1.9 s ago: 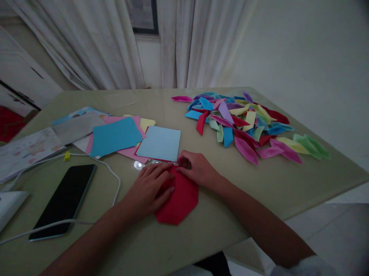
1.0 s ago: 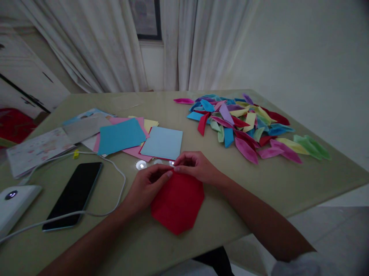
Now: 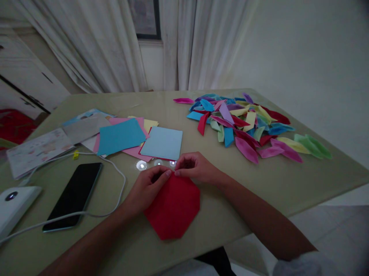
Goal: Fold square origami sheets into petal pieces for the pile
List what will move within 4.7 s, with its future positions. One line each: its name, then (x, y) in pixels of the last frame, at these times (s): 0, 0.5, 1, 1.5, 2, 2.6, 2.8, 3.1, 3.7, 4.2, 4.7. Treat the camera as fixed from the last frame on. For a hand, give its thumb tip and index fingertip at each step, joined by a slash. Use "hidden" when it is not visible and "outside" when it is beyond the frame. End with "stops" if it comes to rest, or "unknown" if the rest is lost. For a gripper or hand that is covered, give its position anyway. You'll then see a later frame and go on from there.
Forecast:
red origami sheet: (173, 205) (173, 206) (178, 187) (186, 190) (184, 180) (172, 163) (168, 163) (166, 159) (169, 159) stops
left hand: (172, 171)/(173, 176) (172, 172)/(172, 177) (159, 158)/(168, 163) (177, 194)/(182, 181) (174, 182)/(175, 172) (157, 162)/(153, 157) (152, 160)/(149, 157) (148, 158)/(146, 156) (154, 159)/(151, 155) (156, 159)/(154, 153) (157, 159)/(156, 157)
right hand: (173, 175)/(176, 171) (173, 175)/(176, 173) (180, 160)/(182, 161) (179, 166)/(184, 161) (179, 171)/(183, 164) (183, 163)/(187, 155) (181, 164)/(186, 156) (180, 164)/(183, 156) (182, 153)/(185, 153) (183, 151)/(184, 150) (184, 150)/(185, 150)

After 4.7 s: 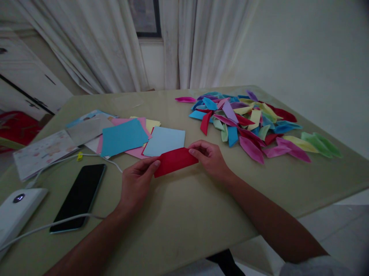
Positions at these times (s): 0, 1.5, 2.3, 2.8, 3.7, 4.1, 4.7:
red origami sheet: (175, 161) (174, 159) (175, 151) (173, 152) (169, 153) (170, 154) (167, 170)
left hand: (161, 160)/(159, 158) (164, 162)/(163, 162) (174, 172)/(169, 165) (177, 176)/(172, 165) (175, 173)/(175, 166) (172, 169)/(173, 166) (157, 156)/(159, 160)
right hand: (188, 150)/(188, 150) (181, 170)/(182, 155) (176, 170)/(179, 167) (176, 168)/(183, 163) (175, 172)/(181, 172) (178, 163)/(182, 171) (172, 185)/(175, 185)

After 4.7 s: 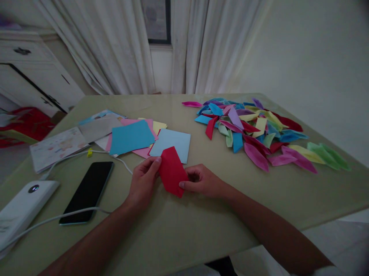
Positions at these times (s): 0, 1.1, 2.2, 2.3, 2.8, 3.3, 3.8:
red origami sheet: (172, 172) (186, 194) (178, 195) (178, 197) (178, 196) (177, 196) (177, 193)
left hand: (164, 157)/(165, 161) (178, 171)/(177, 174) (175, 169)/(174, 173) (176, 170)/(175, 174) (177, 169)/(176, 173) (179, 169)/(176, 172) (179, 171)/(177, 170)
right hand: (177, 186)/(179, 187) (184, 176)/(178, 174) (181, 186)/(177, 183) (179, 185)/(179, 181) (177, 178)/(182, 175) (177, 177)/(180, 176) (180, 174)/(186, 182)

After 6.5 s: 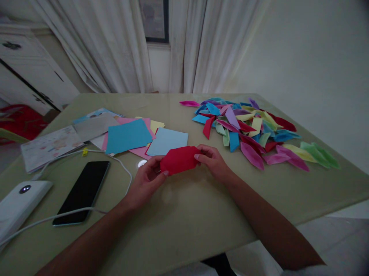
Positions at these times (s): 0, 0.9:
red origami sheet: (180, 159) (176, 173)
left hand: (172, 170)/(170, 160) (166, 165)/(166, 163)
right hand: (193, 155)/(195, 157) (188, 185)/(190, 179)

